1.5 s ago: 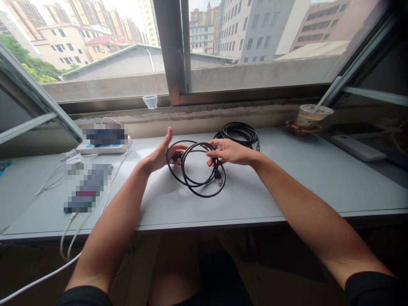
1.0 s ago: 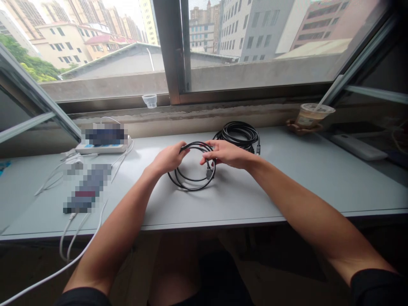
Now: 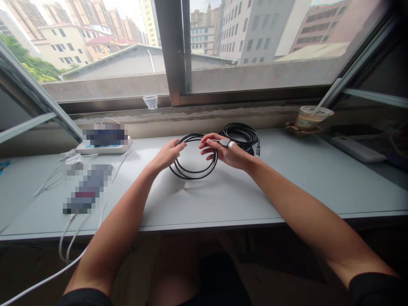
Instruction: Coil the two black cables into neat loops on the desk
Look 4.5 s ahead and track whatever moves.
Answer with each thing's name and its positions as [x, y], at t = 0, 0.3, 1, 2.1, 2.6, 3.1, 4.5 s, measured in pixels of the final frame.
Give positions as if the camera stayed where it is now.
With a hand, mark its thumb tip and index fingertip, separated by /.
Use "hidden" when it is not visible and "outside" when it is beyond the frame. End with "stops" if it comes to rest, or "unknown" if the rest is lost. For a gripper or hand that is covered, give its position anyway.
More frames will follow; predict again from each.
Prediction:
black cable: [194, 156] [199, 157] [203, 164] [196, 159] [194, 158] [197, 162] [200, 161]
left hand: [187, 144]/[187, 149] [177, 151]/[188, 146] [195, 143]/[193, 153] [191, 143]/[192, 146] [186, 139]/[191, 139] [191, 143]/[188, 146] [194, 142]/[198, 138]
right hand: [207, 143]/[204, 143] [222, 148]/[216, 141] [206, 139]/[206, 144] [204, 144]/[205, 143] [204, 146]/[208, 146] [200, 146]/[199, 144] [201, 138]/[200, 143]

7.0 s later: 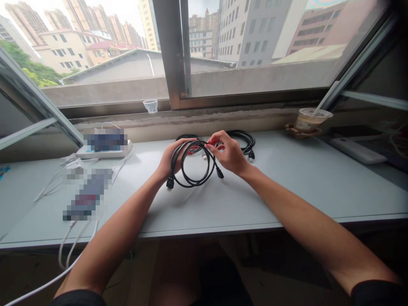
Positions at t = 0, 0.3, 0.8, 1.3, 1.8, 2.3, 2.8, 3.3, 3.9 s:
left hand: [194, 148]/[197, 142] [194, 148]/[195, 145] [195, 151]/[193, 147] [188, 141]/[191, 141] [174, 133]/[175, 131] [191, 145]/[190, 140] [188, 146]/[187, 139] [192, 146]/[191, 140] [194, 147]/[193, 140]
right hand: [207, 146]/[209, 144] [207, 147]/[205, 147] [204, 149]/[202, 146] [207, 146]/[210, 144] [209, 141]/[209, 139] [210, 142]/[203, 142] [206, 152]/[202, 143] [202, 156]/[203, 150] [206, 148]/[203, 145]

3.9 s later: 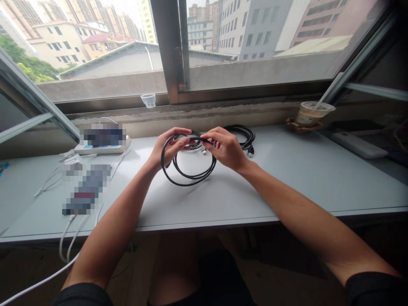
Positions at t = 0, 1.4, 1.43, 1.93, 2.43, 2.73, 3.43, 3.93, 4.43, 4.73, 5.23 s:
black cable: [189, 159] [197, 154] [197, 154] [207, 151] [201, 149] [178, 150] [180, 150] [180, 150] [180, 151] [173, 151] [186, 164]
left hand: [192, 142]/[191, 134] [188, 137]/[186, 133] [188, 136]/[186, 133] [178, 131]/[174, 128] [162, 122]/[163, 120] [133, 116]/[142, 117] [140, 117]/[148, 120] [150, 121]/[154, 126] [152, 121]/[156, 128] [149, 118]/[156, 127] [197, 153]/[195, 146]
right hand: [204, 143]/[201, 140] [218, 137]/[206, 130] [218, 137]/[206, 131] [228, 131]/[225, 127] [221, 131]/[221, 128] [231, 136]/[223, 134] [225, 133]/[228, 132] [221, 133]/[225, 130] [218, 138]/[222, 136] [215, 142]/[214, 142] [202, 155]/[198, 158]

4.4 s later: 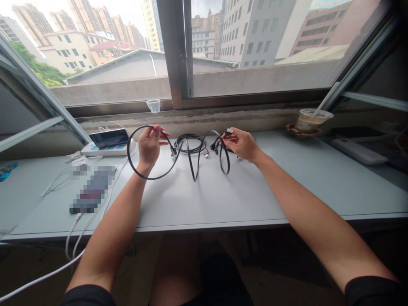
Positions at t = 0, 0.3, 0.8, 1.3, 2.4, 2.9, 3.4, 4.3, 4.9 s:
black cable: [184, 154] [178, 153] [191, 165] [195, 160] [199, 142] [208, 157] [203, 166] [194, 149] [193, 139]
black cable: [235, 143] [235, 143] [235, 143] [235, 143] [235, 143] [235, 143] [235, 143] [237, 140] [240, 135]
left hand: [158, 125]/[162, 131] [155, 122]/[161, 131] [200, 156]/[198, 149] [199, 154]/[197, 136] [175, 137]/[183, 137] [192, 150]/[189, 159] [195, 146]/[200, 148] [188, 137]/[190, 140] [186, 139]/[190, 135]
right hand: [220, 142]/[224, 141] [217, 146]/[216, 146] [204, 158]/[201, 161] [200, 162]/[201, 161] [221, 150]/[214, 127] [209, 139]/[206, 137] [204, 147]/[203, 147] [243, 132]/[245, 128] [251, 128]/[251, 119]

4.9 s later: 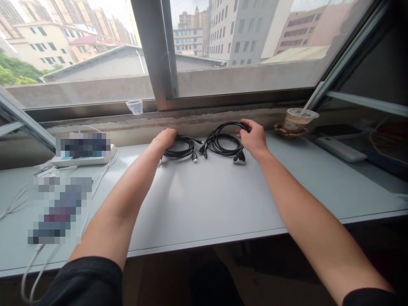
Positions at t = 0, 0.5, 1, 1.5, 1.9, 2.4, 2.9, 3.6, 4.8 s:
black cable: [228, 139] [222, 129] [182, 166] [182, 178] [181, 175] [177, 167] [175, 163] [180, 178] [177, 170]
left hand: [173, 143]/[177, 139] [176, 135]/[175, 130] [187, 146]/[188, 135] [186, 157]/[181, 144] [188, 157]/[180, 145] [175, 149]/[170, 142] [151, 138]/[157, 138] [186, 161]/[193, 152] [173, 151]/[163, 140]
right hand: [239, 130]/[240, 121] [238, 116]/[237, 107] [195, 147]/[193, 138] [191, 158]/[189, 155] [190, 159]/[192, 154] [200, 150]/[194, 145] [210, 152]/[197, 142] [197, 160]/[184, 161] [207, 146]/[207, 145]

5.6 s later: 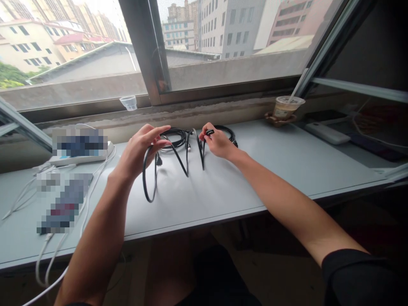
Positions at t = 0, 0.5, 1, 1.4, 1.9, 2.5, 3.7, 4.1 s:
black cable: [174, 158] [156, 162] [141, 156] [152, 157] [150, 155] [164, 167] [173, 141] [177, 144]
left hand: [169, 142]/[168, 131] [161, 145]/[157, 141] [103, 120]/[104, 119] [143, 141]/[140, 136] [136, 132]/[136, 129] [175, 143]/[173, 143] [149, 147]/[150, 144] [164, 140]/[162, 136]
right hand: [204, 137]/[204, 135] [204, 139]/[204, 136] [204, 140]/[204, 137] [202, 136]/[199, 132] [205, 138]/[196, 140] [192, 148]/[186, 156] [205, 135]/[205, 137] [194, 146]/[192, 125]

